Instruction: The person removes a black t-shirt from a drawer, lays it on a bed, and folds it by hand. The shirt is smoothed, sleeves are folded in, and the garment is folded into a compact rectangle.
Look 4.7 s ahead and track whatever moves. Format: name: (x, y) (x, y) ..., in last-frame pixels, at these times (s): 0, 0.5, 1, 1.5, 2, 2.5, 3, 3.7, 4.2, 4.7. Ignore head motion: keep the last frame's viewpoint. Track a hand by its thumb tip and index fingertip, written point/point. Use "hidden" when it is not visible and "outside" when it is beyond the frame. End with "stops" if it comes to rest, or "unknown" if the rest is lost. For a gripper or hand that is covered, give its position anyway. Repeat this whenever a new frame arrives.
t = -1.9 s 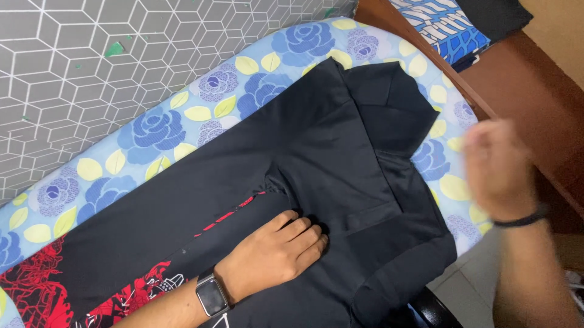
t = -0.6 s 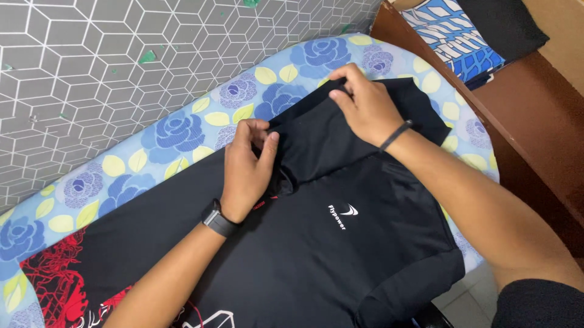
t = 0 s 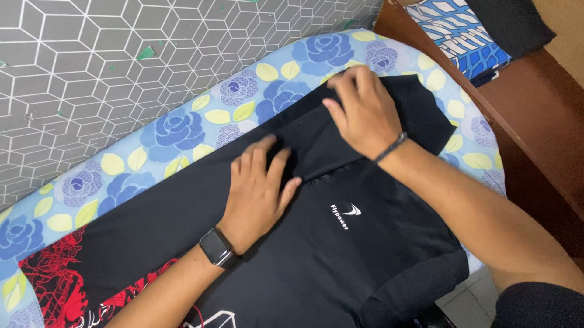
black t-shirt with red print: (272, 214) (270, 215) (269, 216) (269, 216) (266, 215) (266, 217) (263, 217) (263, 217) (262, 218) (260, 221)
left hand: (300, 180)/(288, 154) (289, 189)/(286, 188) (305, 167)/(304, 136) (311, 179)/(303, 141) stops
right hand: (325, 102)/(331, 87) (310, 161)/(300, 124) (311, 165)/(301, 122) (301, 173)/(297, 127) (312, 126)/(314, 106) (302, 122)/(309, 121) (314, 77)/(314, 79) (305, 121)/(306, 103) (304, 107)/(304, 96) (315, 153)/(309, 109)

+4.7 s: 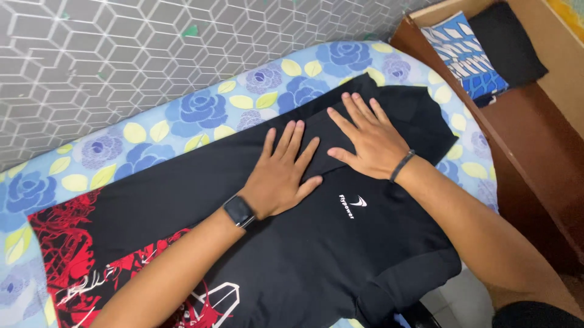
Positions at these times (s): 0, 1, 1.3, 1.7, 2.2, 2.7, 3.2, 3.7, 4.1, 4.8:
black t-shirt with red print: (269, 208) (273, 217) (273, 217) (275, 210) (274, 209) (268, 195) (270, 210) (270, 189) (267, 184) (267, 184)
left hand: (319, 180)/(315, 140) (52, 200)/(35, 205) (186, 306)/(192, 304) outside (159, 301)/(166, 295) (110, 298)/(106, 294) outside (41, 297)/(52, 291) (46, 266)/(56, 259) (73, 247)/(47, 267)
right hand: (331, 148)/(329, 108) (399, 97)/(408, 87) (453, 212)/(487, 226) (462, 279)/(481, 282) (495, 192)/(477, 177) (460, 142)/(441, 138) (456, 143)/(442, 138) (443, 130)/(424, 130) (400, 105)/(378, 107) (392, 92)/(398, 73)

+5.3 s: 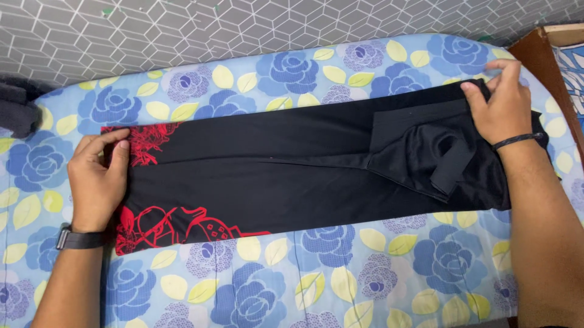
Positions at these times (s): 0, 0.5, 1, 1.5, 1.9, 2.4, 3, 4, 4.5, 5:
black t-shirt with red print: (324, 164) (309, 129) (314, 131) (300, 133) (299, 131) (300, 131) (300, 136) (306, 138) (300, 136) (305, 139)
left hand: (124, 143)/(127, 131) (102, 118)/(101, 107) (124, 210)/(98, 207) (109, 208)/(88, 203) (108, 231)/(80, 233) (107, 223)/(81, 232) (102, 234)/(80, 244) (116, 167)/(118, 159) unknown
right hand: (467, 85)/(490, 70) (453, 38)/(463, 27) (485, 143)/(498, 151) (480, 152)/(485, 155) (483, 151)/(484, 155) (486, 150)/(479, 157) (493, 153)/(496, 159) (458, 102)/(446, 96) (448, 87)/(444, 69) (446, 94)/(445, 73)

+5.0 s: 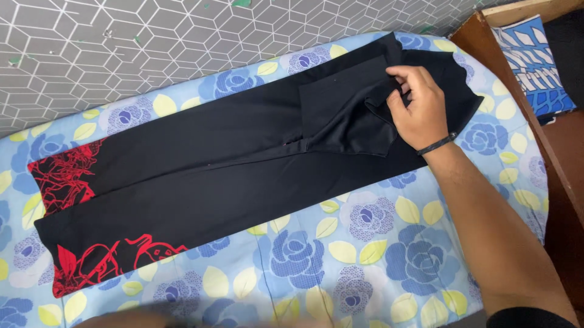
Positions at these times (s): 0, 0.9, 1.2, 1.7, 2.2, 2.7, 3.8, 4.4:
left hand: (403, 316)/(392, 316) (317, 104)/(312, 96) (346, 98)/(338, 78) (313, 66)/(319, 41) (335, 62)/(339, 43) (349, 49)/(340, 37) (320, 55)/(335, 28) (285, 73)/(285, 49)
right hand: (394, 90)/(388, 70) (393, 79)/(400, 68) (402, 90)/(401, 71) (393, 87)/(398, 72) (392, 86)/(397, 76) (400, 125)/(419, 119) (427, 125)/(428, 116) (359, 99)/(368, 95)

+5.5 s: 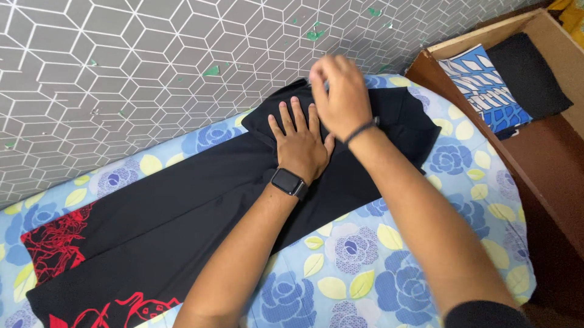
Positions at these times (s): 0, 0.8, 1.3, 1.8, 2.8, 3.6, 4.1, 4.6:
black t-shirt with red print: (237, 193) (247, 201) (257, 190) (260, 190) (251, 197) (249, 196) (243, 196) (251, 195)
left hand: (334, 136)/(312, 105) (204, 202)/(196, 193) (132, 235)/(118, 248) (54, 235)/(44, 229) (152, 251)/(133, 221) (214, 191)/(192, 172) (303, 88)/(309, 80) (313, 77)/(314, 81)
right hand: (316, 77)/(316, 82) (304, 154)/(292, 135) (296, 151)/(292, 120) (301, 145)/(300, 129) (270, 198)/(263, 151) (359, 145)/(360, 121) (357, 148)/(360, 122) (356, 147)/(363, 116)

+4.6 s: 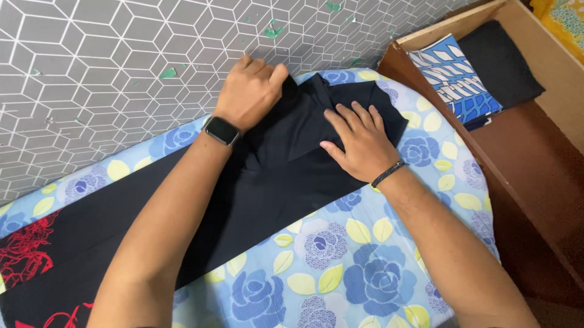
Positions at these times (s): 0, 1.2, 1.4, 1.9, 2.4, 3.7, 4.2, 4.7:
left hand: (275, 75)/(276, 80) (284, 192)/(277, 188) (291, 210)/(276, 185) (290, 198)/(292, 160) (287, 200)/(295, 166) (20, 293)/outside (39, 284)/(1, 308) (26, 282)/(8, 284)
right hand: (322, 144)/(328, 112) (343, 153)/(345, 159) (331, 147)/(344, 157) (331, 152)/(326, 149) (297, 167)/(295, 130) (253, 183)/(245, 144) (175, 203)/(165, 172) (16, 256)/(38, 253)

